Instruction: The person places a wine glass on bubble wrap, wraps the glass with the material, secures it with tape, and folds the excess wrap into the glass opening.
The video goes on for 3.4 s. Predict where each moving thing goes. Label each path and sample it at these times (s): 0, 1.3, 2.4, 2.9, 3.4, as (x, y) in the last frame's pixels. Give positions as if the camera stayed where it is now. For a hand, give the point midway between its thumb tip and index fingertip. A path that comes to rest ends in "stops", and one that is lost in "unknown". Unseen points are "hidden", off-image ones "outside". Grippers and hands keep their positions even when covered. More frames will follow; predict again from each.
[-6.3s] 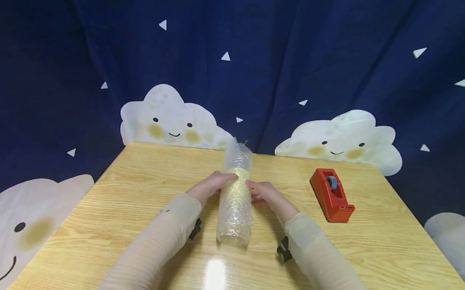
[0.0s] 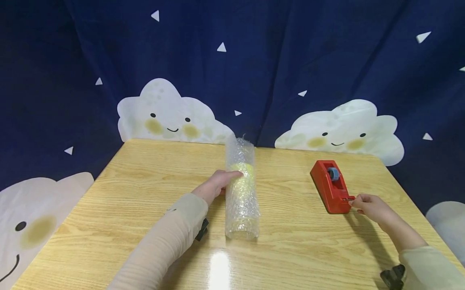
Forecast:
strip of clear tape: (347, 201) (347, 201) (348, 202) (348, 202) (354, 209)

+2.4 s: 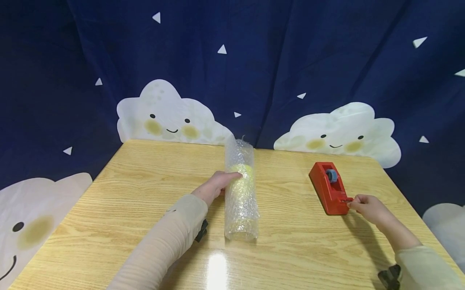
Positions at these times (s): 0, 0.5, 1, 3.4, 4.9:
strip of clear tape: (346, 203) (346, 203) (352, 210) hidden (249, 171)

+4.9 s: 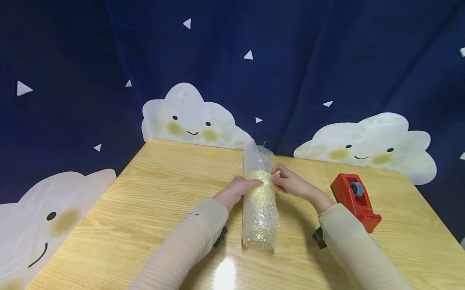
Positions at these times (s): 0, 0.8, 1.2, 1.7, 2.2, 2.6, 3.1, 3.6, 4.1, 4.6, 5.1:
yellow wine glass in bubble wrap: (259, 197) (259, 196) (260, 196) (260, 196) (260, 196) (259, 197) (259, 196) (259, 197) (258, 196) (262, 182) (269, 174)
left hand: (256, 182) (256, 181) (257, 181) (254, 182) (254, 182) (254, 182) (254, 182) (257, 184) (259, 186) (257, 170) (263, 167)
right hand: (274, 177) (269, 181) (269, 181) (272, 183) (273, 182) (274, 183) (273, 183) (273, 185) (269, 191) (271, 178) (277, 172)

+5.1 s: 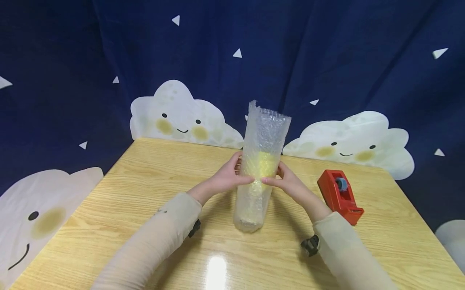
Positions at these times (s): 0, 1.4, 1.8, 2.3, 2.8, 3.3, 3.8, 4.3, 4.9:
yellow wine glass in bubble wrap: (258, 171) (264, 167) (264, 168) (263, 170) (261, 174) (260, 178) stops
right hand: (266, 169) (269, 176) (268, 176) (275, 162) (271, 160) (269, 166) (270, 168) (278, 152) (271, 159)

